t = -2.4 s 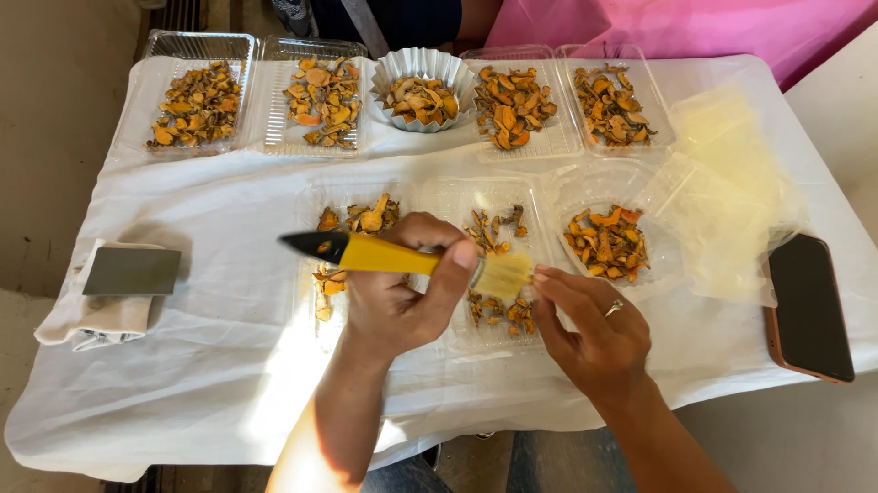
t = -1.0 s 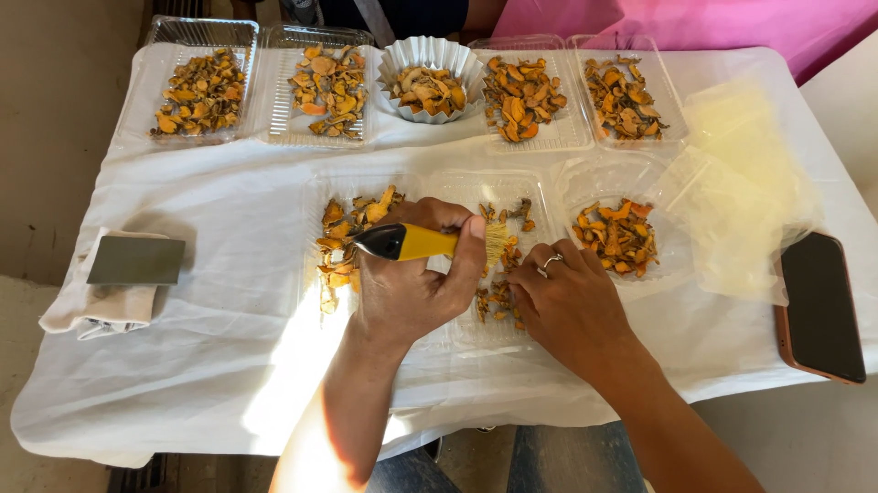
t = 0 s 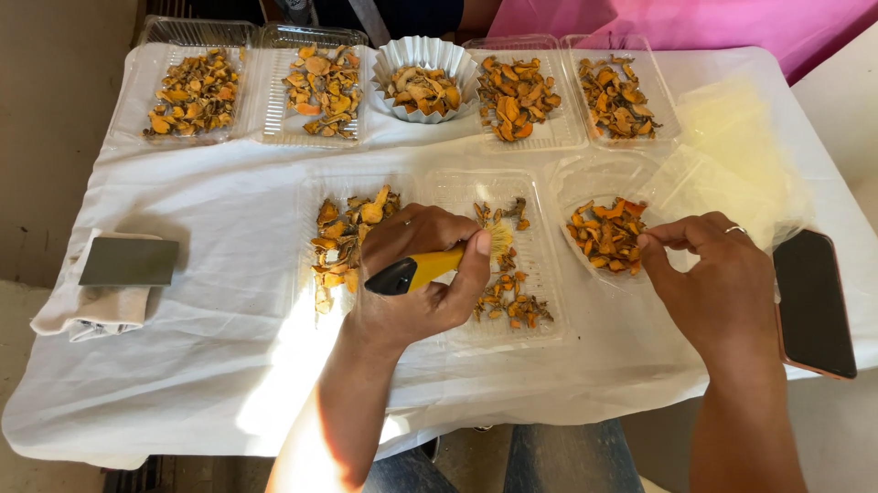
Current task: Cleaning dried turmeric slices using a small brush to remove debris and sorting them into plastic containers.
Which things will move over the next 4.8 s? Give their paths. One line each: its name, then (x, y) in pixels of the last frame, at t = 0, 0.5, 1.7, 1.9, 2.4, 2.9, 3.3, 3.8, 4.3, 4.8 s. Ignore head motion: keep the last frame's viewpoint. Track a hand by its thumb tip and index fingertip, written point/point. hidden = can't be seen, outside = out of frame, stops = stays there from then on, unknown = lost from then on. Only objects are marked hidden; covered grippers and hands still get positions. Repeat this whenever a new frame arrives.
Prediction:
yellow brush with black tip: (436, 264) (439, 264) (437, 260) (437, 259) (412, 262) (421, 246) (439, 253) (416, 256) (454, 251) (447, 261)
dried turmeric slice: hidden hidden hidden hidden (513, 250) (512, 250) (524, 243) (525, 234) (512, 242) (510, 243)
left hand: (484, 232)/(471, 248) (487, 235)/(474, 249) (479, 228)/(479, 237) (479, 230)/(477, 237) (475, 229)/(478, 245) (469, 217)/(471, 236) (488, 229)/(489, 246) (471, 225)/(471, 242) (490, 234)/(491, 262) (492, 239)/(489, 260)
right hand: (651, 241)/(652, 238) (511, 309)/(501, 292) (466, 307)/(479, 307) (485, 305)/(493, 310) (517, 261)/(517, 248) (523, 251)/(527, 236) (529, 253)/(528, 236) (541, 242)/(538, 228) (523, 255)/(521, 240) (526, 259)/(524, 247)

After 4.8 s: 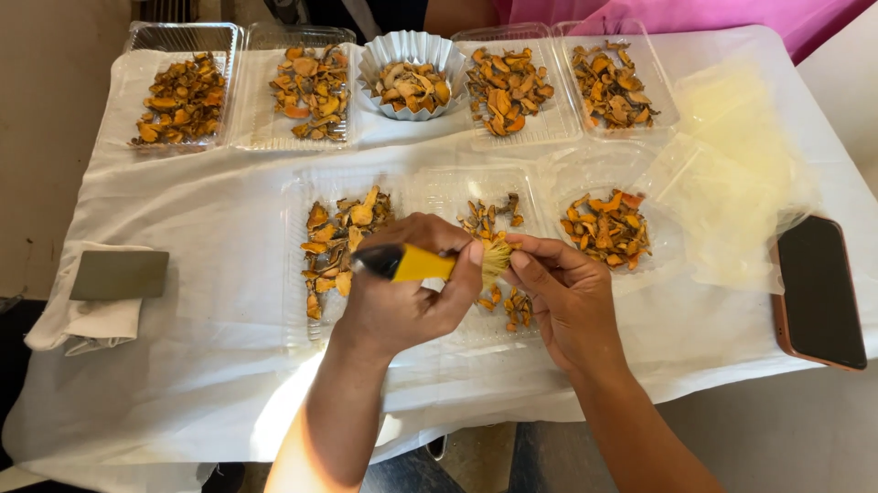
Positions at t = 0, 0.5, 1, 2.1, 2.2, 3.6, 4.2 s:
yellow brush with black tip: (431, 264) (401, 251) (371, 262) (407, 266) (420, 258) (411, 257) (411, 254)
dried turmeric slice: (502, 241) (620, 213) hidden hidden hidden hidden hidden
dried turmeric slice: hidden hidden hidden (504, 239) (505, 241) (596, 216) hidden
left hand: (476, 240)/(474, 262) (454, 223)/(441, 235) (418, 215)/(422, 236) (448, 224)/(449, 248) (451, 228)/(453, 254) (455, 223)/(440, 246) (455, 219)/(435, 259)
right hand: (519, 257)/(516, 244) (627, 219)/(628, 210) (479, 267)/(478, 247) (504, 251)/(502, 235) (510, 248)/(505, 234) (600, 225)/(611, 207) (635, 227)/(630, 199)

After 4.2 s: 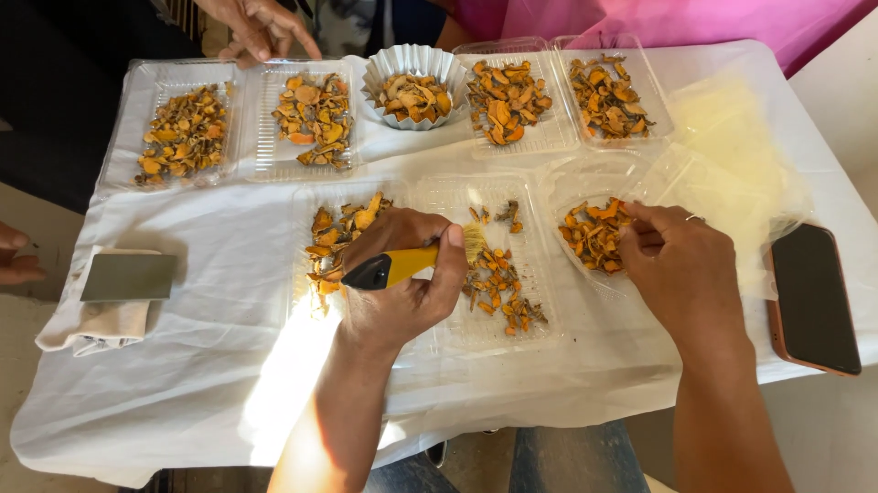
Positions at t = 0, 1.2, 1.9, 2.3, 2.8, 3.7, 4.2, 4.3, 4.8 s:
yellow brush with black tip: (412, 262) (412, 261) (393, 262) (396, 264) (439, 266) (468, 289) (460, 288) (454, 293) (409, 286)
dried turmeric slice: hidden hidden (508, 248) (504, 252) (506, 247) (511, 218) (502, 227) (499, 229) (590, 210)
left hand: (455, 227)/(435, 267) (450, 226)/(450, 240) (442, 231)/(445, 250) (437, 229)/(441, 258) (475, 244)/(474, 263) (492, 263)/(487, 283) (493, 267)/(492, 278) (497, 266)/(496, 277) (459, 248)/(459, 260)
right hand: (631, 236)/(626, 208) (483, 276)/(492, 282) (517, 257)/(516, 229) (513, 262)/(511, 235) (515, 261)/(512, 241) (526, 224)/(525, 210) (515, 228)/(515, 213) (510, 233)/(509, 216) (605, 211)/(603, 190)

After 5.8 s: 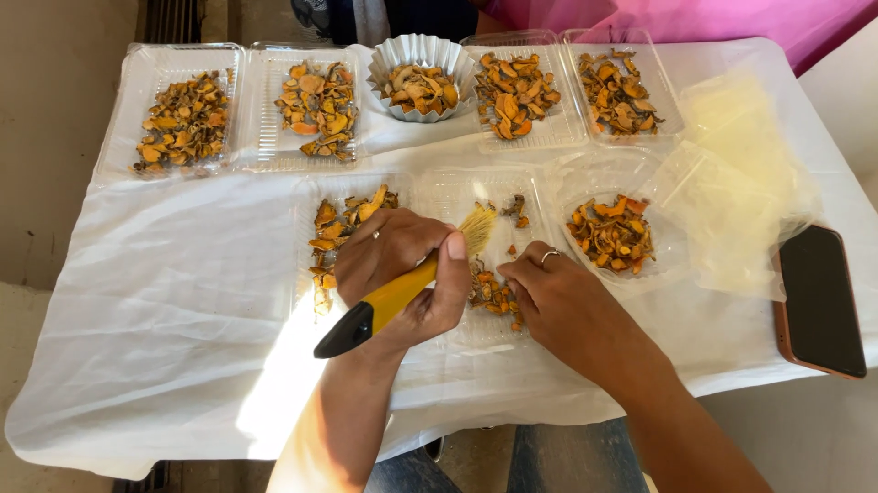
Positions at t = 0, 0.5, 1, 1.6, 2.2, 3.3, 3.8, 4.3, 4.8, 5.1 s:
yellow brush with black tip: (405, 289) (412, 286) (423, 287) (422, 286) (421, 275) (421, 282) (420, 284) (419, 282) (438, 292) (448, 286)
dried turmeric slice: hidden (485, 299) (518, 261) (510, 277) (513, 252) (627, 204) hidden hidden hidden hidden
dried turmeric slice: hidden hidden hidden hidden hidden hidden hidden (505, 285) (519, 263) (522, 266)
left hand: (457, 236)/(456, 247) (460, 234)/(460, 249) (474, 250)/(470, 268) (476, 247)/(472, 267) (466, 243)/(468, 268) (475, 235)/(464, 241) (477, 233)/(473, 240) (473, 234)/(469, 243) (494, 255)/(493, 265) (498, 258)/(497, 273)
right hand: (512, 276)/(504, 277) (484, 291)/(494, 288) (526, 262)/(520, 253) (518, 276)/(521, 268) (523, 249)/(516, 241) (639, 211)/(639, 206) (497, 309)/(506, 310) (498, 290)/(513, 284) (524, 265)/(539, 247) (531, 270)/(545, 248)

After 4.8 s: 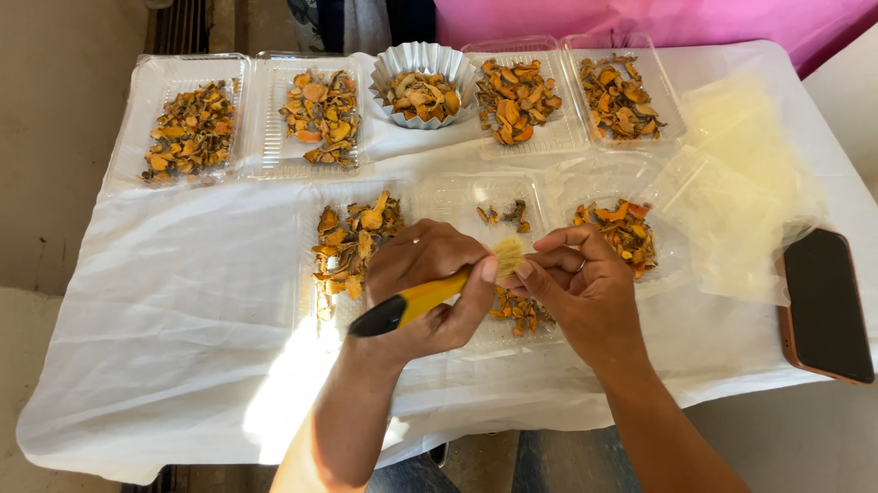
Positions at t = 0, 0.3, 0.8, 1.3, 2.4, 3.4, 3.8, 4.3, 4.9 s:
yellow brush with black tip: (435, 293) (444, 287) (432, 282) (440, 291) (424, 312) (462, 300) (477, 283) (441, 286) (447, 298)
dried turmeric slice: hidden hidden hidden hidden (516, 254) (534, 246) (641, 231) hidden hidden
left hand: (489, 256)/(488, 266) (493, 259)/(492, 274) (482, 241)/(469, 256) (483, 245)/(479, 248) (481, 260)/(479, 263) (502, 270)/(501, 279) (504, 257)/(495, 269) (483, 242)/(471, 258) (487, 257)/(487, 261)
right hand: (522, 267)/(537, 250) (529, 273)/(542, 250) (612, 249)/(615, 242) (525, 278)/(514, 267) (522, 262)/(521, 256) (547, 257)/(539, 249) (651, 233)/(663, 232) (559, 278)/(557, 271) (516, 276)/(515, 270)

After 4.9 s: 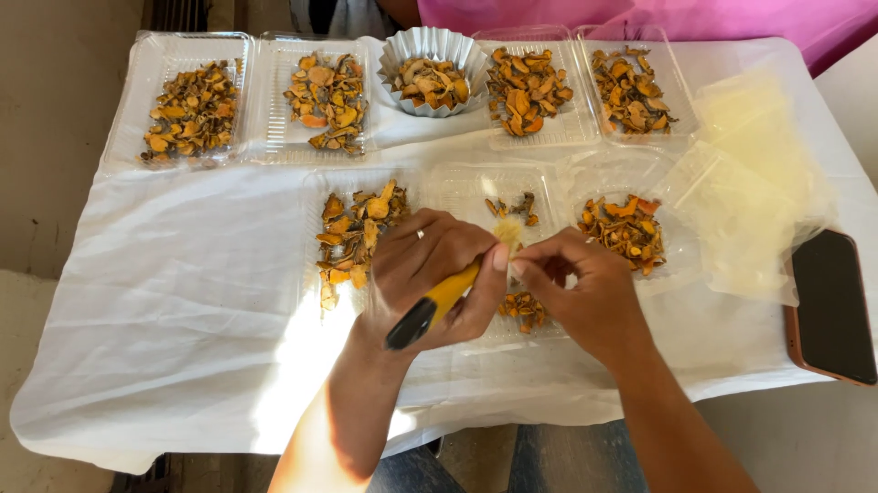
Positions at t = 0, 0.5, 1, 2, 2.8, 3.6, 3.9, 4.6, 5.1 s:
yellow brush with black tip: (454, 288) (461, 311) (502, 283) (457, 286) (462, 279) (432, 301) (447, 285) (451, 293) (472, 272)
dried turmeric slice: (512, 263) (539, 244) (539, 248) hidden hidden hidden hidden hidden hidden
dried turmeric slice: hidden hidden hidden hidden hidden (522, 255) (528, 248) (539, 245) (660, 229)
left hand: (496, 247)/(496, 252) (516, 268)/(510, 271) (517, 258)/(510, 270) (493, 243)/(479, 254) (491, 242)/(477, 260) (490, 254)/(491, 264) (489, 253)/(486, 272) (500, 265)/(491, 287) (505, 247)/(487, 266)
right hand: (521, 268)/(520, 262) (550, 253)/(544, 247) (549, 258)/(552, 251) (501, 285)/(507, 287) (490, 295)/(501, 298) (530, 263)/(523, 252) (541, 256)/(532, 244) (551, 249)/(548, 243) (668, 235)/(677, 230)

